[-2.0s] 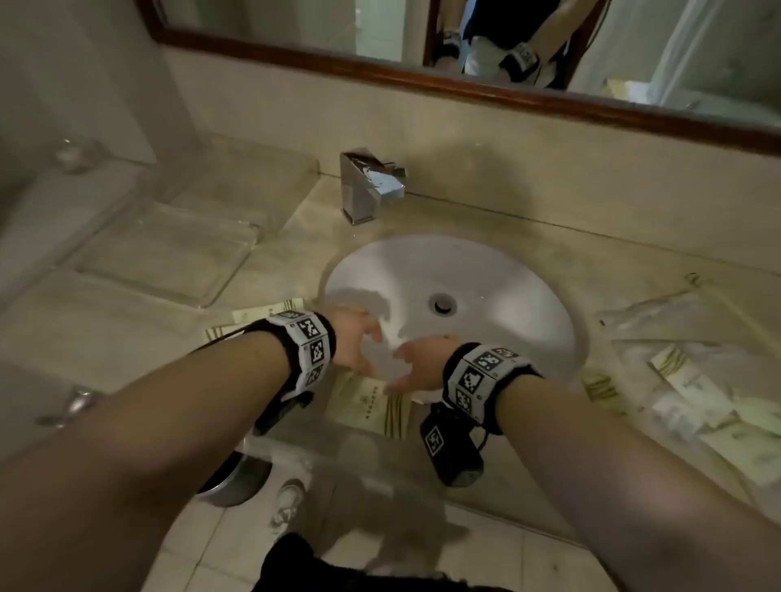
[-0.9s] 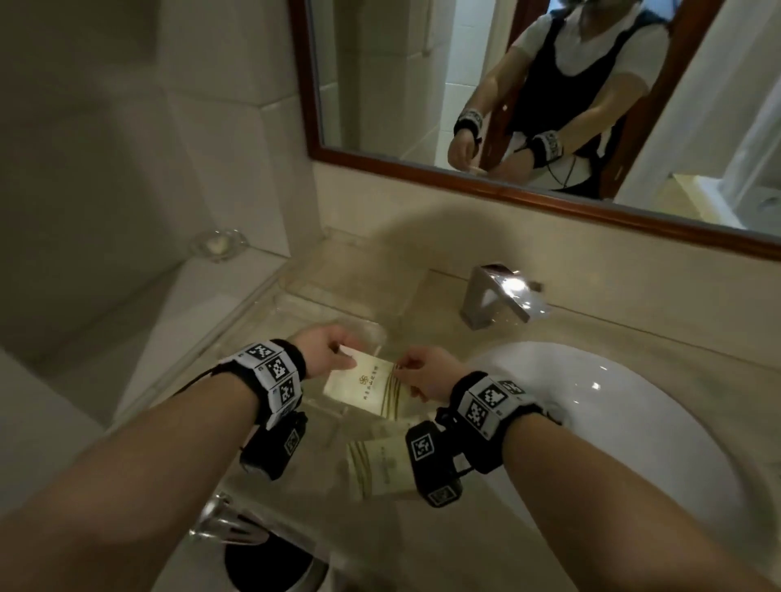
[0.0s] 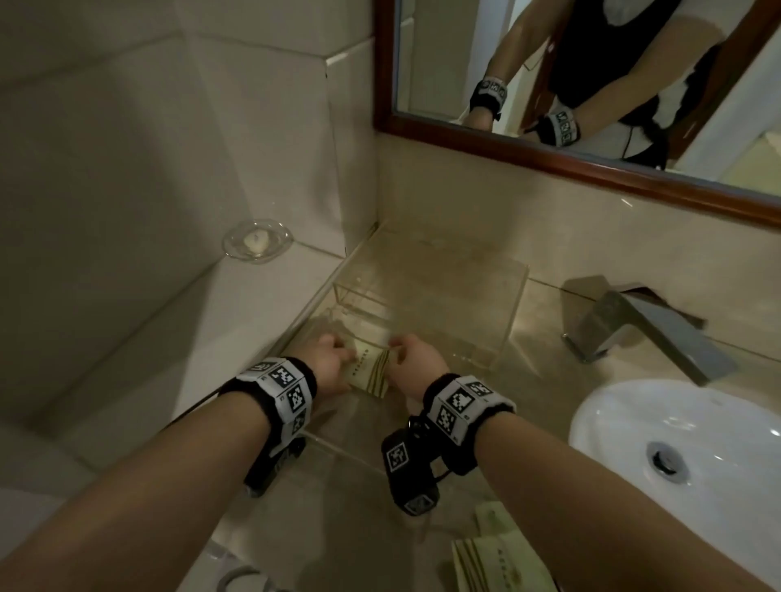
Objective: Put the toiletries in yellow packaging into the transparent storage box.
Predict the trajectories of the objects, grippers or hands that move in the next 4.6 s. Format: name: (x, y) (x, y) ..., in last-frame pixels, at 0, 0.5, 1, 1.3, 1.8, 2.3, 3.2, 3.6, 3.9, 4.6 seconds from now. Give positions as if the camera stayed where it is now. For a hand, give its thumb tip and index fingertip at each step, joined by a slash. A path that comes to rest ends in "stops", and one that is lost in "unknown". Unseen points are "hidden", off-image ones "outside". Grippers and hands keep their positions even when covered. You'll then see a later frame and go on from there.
yellow striped toiletry packet: (367, 367) (353, 367) (361, 367) (331, 346) (331, 346) (331, 346) hidden hidden hidden hidden
yellow striped toiletry packet: (498, 568) (498, 568) (498, 568) (498, 568) (498, 568) outside (405, 398) (364, 375) (358, 369) (359, 378)
left hand: (353, 381)/(351, 343) (349, 374)/(340, 347) (365, 379)/(356, 334) (456, 395)/(445, 354) (506, 507)/(495, 480) (480, 579)/(466, 527) (370, 379)/(391, 318) (333, 386)/(366, 334) (329, 370)/(358, 330) (328, 386)/(364, 344)
right hand: (392, 364)/(389, 346) (375, 373)/(375, 380) (416, 378)/(409, 367) (503, 405)/(493, 396) (515, 554)/(505, 496) (519, 550)/(513, 531) (434, 380)/(428, 384) (388, 361)/(383, 360) (379, 360)/(378, 357) (371, 378)/(381, 364)

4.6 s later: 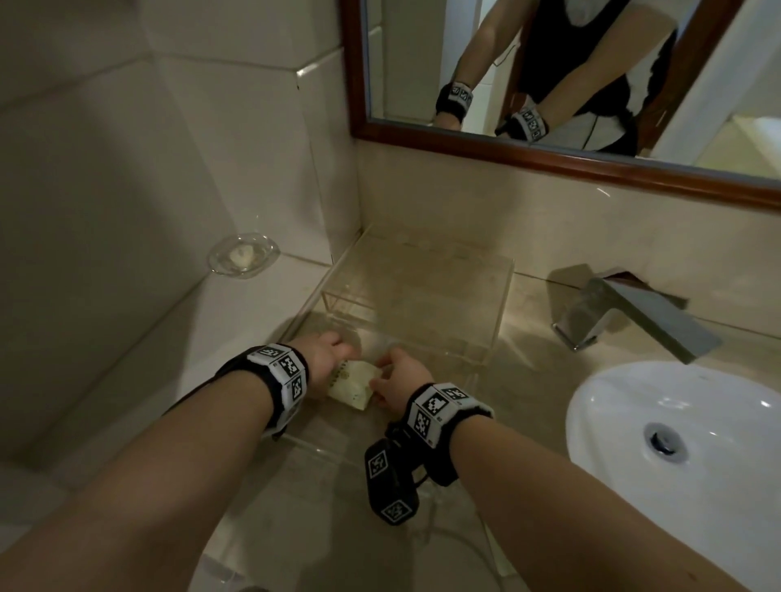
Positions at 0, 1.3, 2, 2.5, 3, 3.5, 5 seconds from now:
yellow striped toiletry packet: (353, 383) (370, 411) (370, 411) hidden hidden hidden hidden
yellow striped toiletry packet: (498, 553) (538, 538) (532, 479) (374, 385) (355, 375) (352, 380) (315, 360)
left hand: (323, 394)/(357, 349) (509, 528)/(509, 472) (501, 462)/(504, 407) (349, 406)/(372, 336) (329, 391)/(354, 337) (322, 394)/(353, 344) (570, 405)/(555, 381)
right hand: (366, 382)/(375, 368) (545, 522)/(534, 463) (542, 452)/(529, 436) (392, 376)/(391, 363) (367, 377)/(376, 391) (375, 368)/(377, 380) (598, 396)/(589, 416)

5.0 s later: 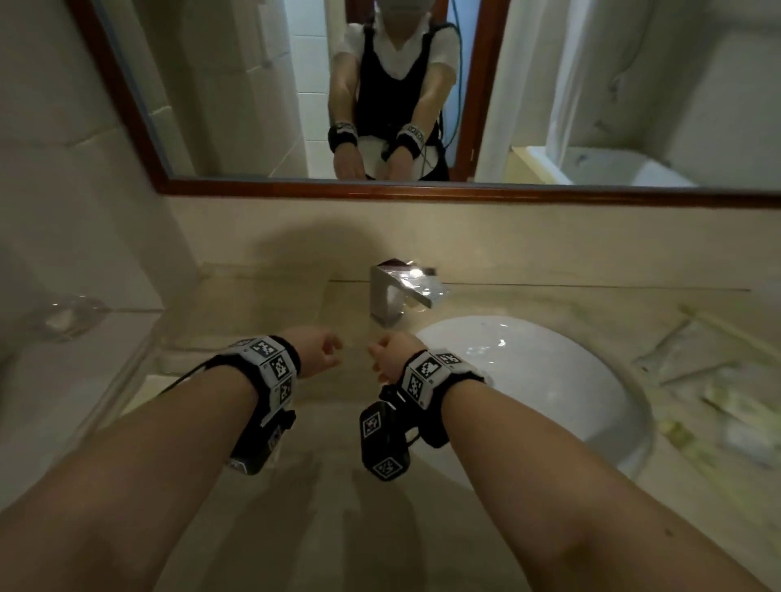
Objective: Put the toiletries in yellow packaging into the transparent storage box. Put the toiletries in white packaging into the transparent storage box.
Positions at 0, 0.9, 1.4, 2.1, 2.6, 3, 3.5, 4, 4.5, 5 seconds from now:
yellow striped toiletry packet: (744, 409) (744, 409) (759, 388) (687, 349) (459, 347) (247, 371) (229, 398) (248, 395) (253, 400) (253, 400)
left hand: (347, 355)/(344, 344) (639, 386)/(623, 381) (684, 388)/(669, 383) (617, 333)/(604, 322) (425, 328)/(417, 323) (235, 355)/(227, 350) (233, 398)/(241, 368) (250, 415)/(269, 378) (271, 386)/(274, 347) (397, 359)/(394, 323)
right hand: (367, 343)/(374, 362) (706, 393)/(705, 389) (731, 400)/(723, 376) (646, 335)/(640, 348) (462, 334)/(459, 349) (290, 361)/(286, 343) (277, 379)/(273, 371) (277, 381)/(270, 381) (304, 362)/(297, 354) (456, 344)/(448, 334)

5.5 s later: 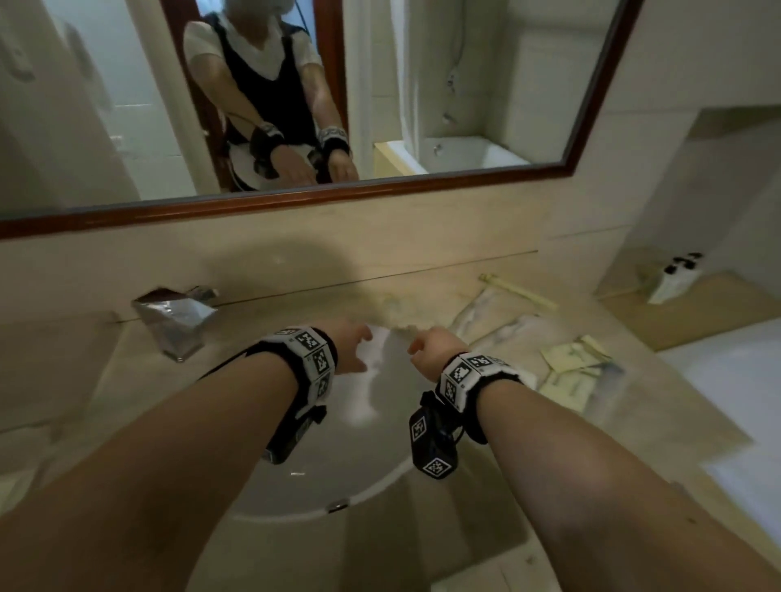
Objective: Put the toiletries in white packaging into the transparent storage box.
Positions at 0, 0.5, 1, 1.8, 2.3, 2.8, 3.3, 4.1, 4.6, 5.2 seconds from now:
yellow striped toiletry packet: (575, 354) (561, 354) (552, 350) (445, 319) (293, 337) (47, 414) outside (5, 496) stops
left hand: (374, 363)/(373, 331) (493, 372)/(487, 347) (506, 359)/(497, 342) (442, 309)/(434, 308) (286, 370)/(273, 308) (32, 450)/(33, 376) outside outside/(3, 461) outside (174, 407)/(178, 360)
right hand: (424, 350)/(417, 347) (554, 368)/(571, 343) (572, 353)/(573, 340) (468, 304)/(471, 318) (313, 337)/(312, 339) (53, 418)/(50, 424) (2, 475)/(23, 480) outside/(22, 485) (19, 443)/(39, 436) (212, 384)/(223, 370)

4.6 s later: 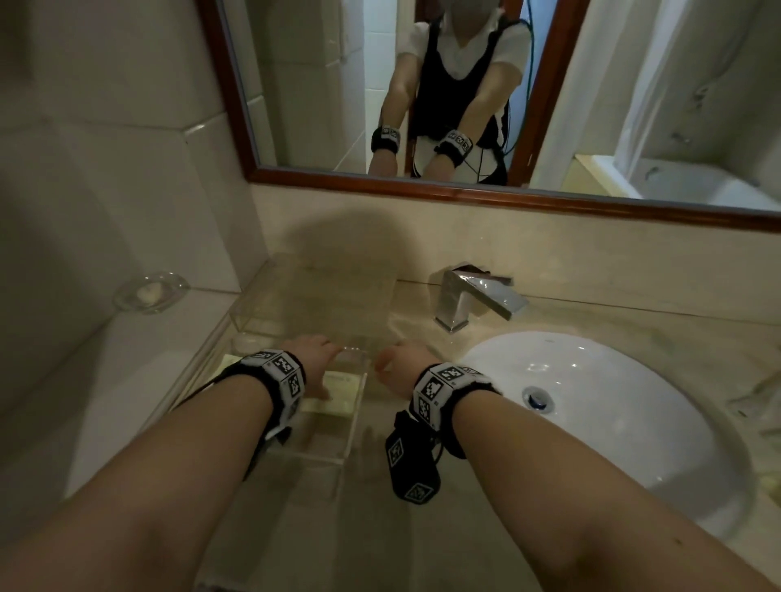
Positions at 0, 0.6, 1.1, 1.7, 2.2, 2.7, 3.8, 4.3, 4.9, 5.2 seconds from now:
yellow striped toiletry packet: outside outside outside outside outside (759, 398) (319, 388) (334, 395) stops
left hand: (332, 391)/(342, 340) (502, 383)/(497, 338) (720, 426)/(709, 387) outside outside (737, 404)/(715, 387) (293, 406)/(301, 341) (311, 398)/(323, 354) (299, 411)/(328, 359) (299, 407)/(327, 364)
right hand: (383, 365)/(381, 363) (536, 374)/(531, 362) (772, 426)/(755, 426) outside outside outside (348, 383)/(347, 378) (356, 379)/(349, 357) (339, 410)/(343, 375) (338, 409)/(345, 378)

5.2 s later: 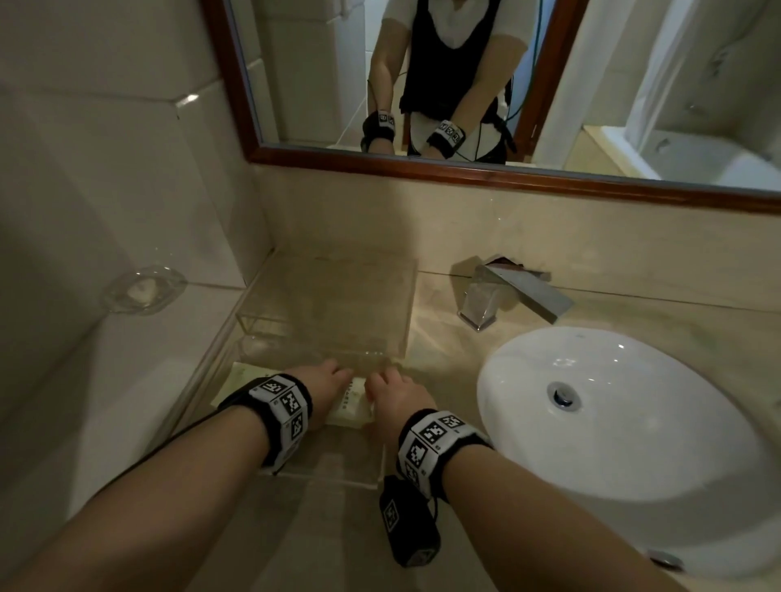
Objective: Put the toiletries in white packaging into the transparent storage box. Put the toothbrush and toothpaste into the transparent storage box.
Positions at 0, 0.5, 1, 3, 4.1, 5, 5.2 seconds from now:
razor in white translucent packet: hidden hidden hidden outside (686, 374) (291, 402) (269, 430)
left hand: (323, 421)/(350, 369) (345, 414)/(357, 358) (352, 413)/(363, 371) outside (722, 393)/(680, 379) (282, 414)/(254, 370) (237, 441)/(236, 382)
right hand: (366, 423)/(371, 386) (371, 401)/(382, 375) (436, 406)/(438, 390) outside (757, 422)/(737, 401) (332, 420)/(330, 416) (295, 441)/(285, 420)

